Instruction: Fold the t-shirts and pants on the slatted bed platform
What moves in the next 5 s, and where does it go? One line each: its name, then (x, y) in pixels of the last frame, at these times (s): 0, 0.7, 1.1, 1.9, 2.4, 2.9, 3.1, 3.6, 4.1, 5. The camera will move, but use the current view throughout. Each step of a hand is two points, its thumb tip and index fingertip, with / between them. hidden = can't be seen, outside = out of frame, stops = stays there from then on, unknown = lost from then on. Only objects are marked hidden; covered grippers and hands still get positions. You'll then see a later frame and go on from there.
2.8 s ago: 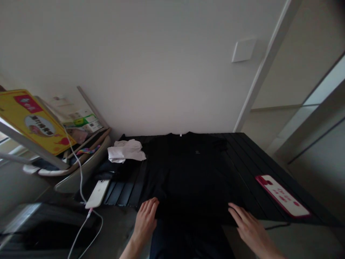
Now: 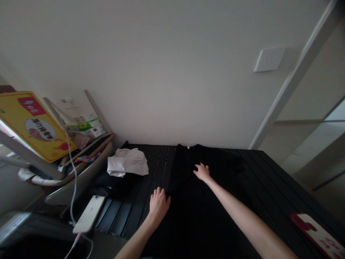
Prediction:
black t-shirt: (201, 196) (203, 196) (205, 197) (207, 197) (211, 195) (211, 194) (211, 194) (204, 194) (203, 193) (198, 199)
left hand: (167, 197)/(165, 195) (168, 225)/(168, 219) (204, 258)/(209, 233) (197, 232)/(194, 208) (208, 209)/(205, 190) (207, 209)/(205, 191) (208, 210)/(205, 191) (208, 210)/(205, 191) (206, 209)/(204, 191) (197, 218)/(194, 200)
right hand: (194, 169)/(196, 165) (200, 160)/(195, 150) (197, 170)/(199, 163) (212, 168)/(209, 165) (226, 165)/(240, 165) unknown

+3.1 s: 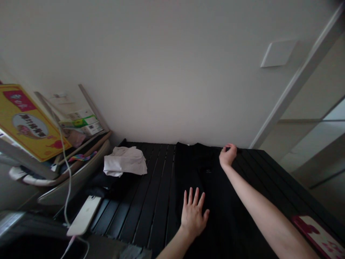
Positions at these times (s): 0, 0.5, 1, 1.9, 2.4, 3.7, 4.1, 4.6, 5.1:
black t-shirt: (211, 194) (204, 195) (203, 193) (198, 200) (195, 212) (199, 218) (201, 215) (201, 217) (204, 226)
left hand: (209, 212)/(206, 192) (209, 212)/(205, 192) (207, 211)/(205, 192) (197, 220)/(194, 202) (181, 244)/(186, 226) outside outside outside/(198, 254) (191, 251)/outside
right hand: (224, 150)/(226, 144) (186, 164)/(181, 158) (196, 153)/(196, 151) (214, 216)/(208, 204) outside outside/(226, 253) outside outside outside/(221, 244)

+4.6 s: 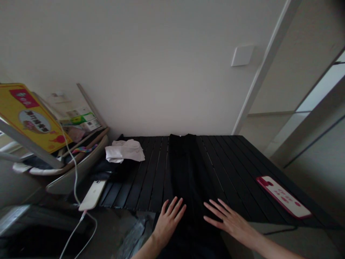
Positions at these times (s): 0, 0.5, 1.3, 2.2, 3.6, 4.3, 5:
black t-shirt: (189, 183) (190, 186) (188, 172) stops
left hand: (174, 215)/(187, 207) (180, 201)/(181, 209) (176, 153)/(174, 146) (172, 151)/(172, 153) (172, 148)/(173, 149) (171, 155)/(165, 152) (168, 166)/(166, 164)
right hand: (228, 220)/(205, 218) (212, 203)/(202, 196) (196, 151)/(200, 143) unknown

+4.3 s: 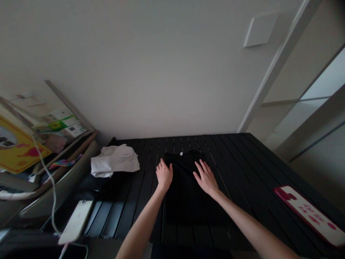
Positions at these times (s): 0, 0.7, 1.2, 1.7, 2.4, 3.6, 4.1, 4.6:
black t-shirt: (189, 189) (189, 187) (195, 182) (252, 158) stops
white t-shirt: (115, 160) (115, 160) (115, 160) (115, 160) (115, 160) (181, 179) (178, 182) (186, 194)
left hand: (170, 165)/(163, 160) (166, 179)/(165, 177) (182, 179)/(175, 169) (225, 163)/(210, 140) (138, 176)/(140, 163) (171, 186)/(170, 182) (176, 190)/(180, 192) (162, 202)/(156, 187)
right hand: (196, 173)/(197, 163) (205, 171)/(207, 171) (207, 166)/(206, 165) (253, 134)/(262, 126) unknown

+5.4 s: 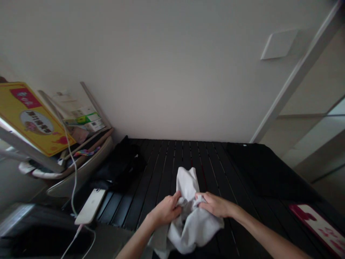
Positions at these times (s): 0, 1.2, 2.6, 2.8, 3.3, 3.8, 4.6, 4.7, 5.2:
white t-shirt: (190, 216) (194, 207) (190, 190) (188, 182) (186, 179) (189, 184) (191, 186) (191, 187) (191, 189)
left hand: (179, 211)/(183, 205) (163, 196)/(162, 193) (171, 166)/(167, 160) (168, 160)/(166, 154) (160, 154)/(157, 150) (179, 185)/(180, 174) (170, 194)/(173, 183) (168, 202)/(170, 188) (157, 203)/(157, 187)
right hand: (201, 208)/(198, 210) (214, 185)/(212, 176) (202, 171)/(204, 163) (201, 164)/(202, 156) (201, 161)/(201, 153) (198, 168)/(198, 161) (247, 239)/(217, 212) (243, 246)/(213, 222) (215, 224)/(199, 220)

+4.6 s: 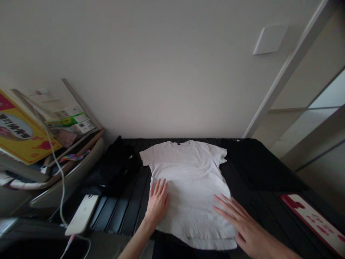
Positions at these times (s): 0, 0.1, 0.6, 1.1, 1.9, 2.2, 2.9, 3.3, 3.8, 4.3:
white t-shirt: (189, 187) (189, 189) (189, 189) (193, 189) (200, 186) (202, 186) (201, 186) (201, 187) (195, 187) (189, 189)
left hand: (168, 195)/(170, 184) (166, 204)/(167, 190) (154, 206)/(154, 190) (160, 191)/(158, 182) (178, 154)/(176, 146) (194, 172)/(194, 162) (188, 177)/(187, 168) (191, 186)/(189, 175) (185, 181)/(180, 167) (181, 180)/(175, 167)
right hand: (245, 235)/(216, 211) (242, 242)/(212, 221) (214, 223)/(198, 220) (179, 211)/(169, 197) (187, 217)/(175, 208) (189, 221)/(179, 214) (196, 198)/(194, 198) (214, 164)/(219, 160) (186, 156)/(191, 147) (185, 171)/(182, 159)

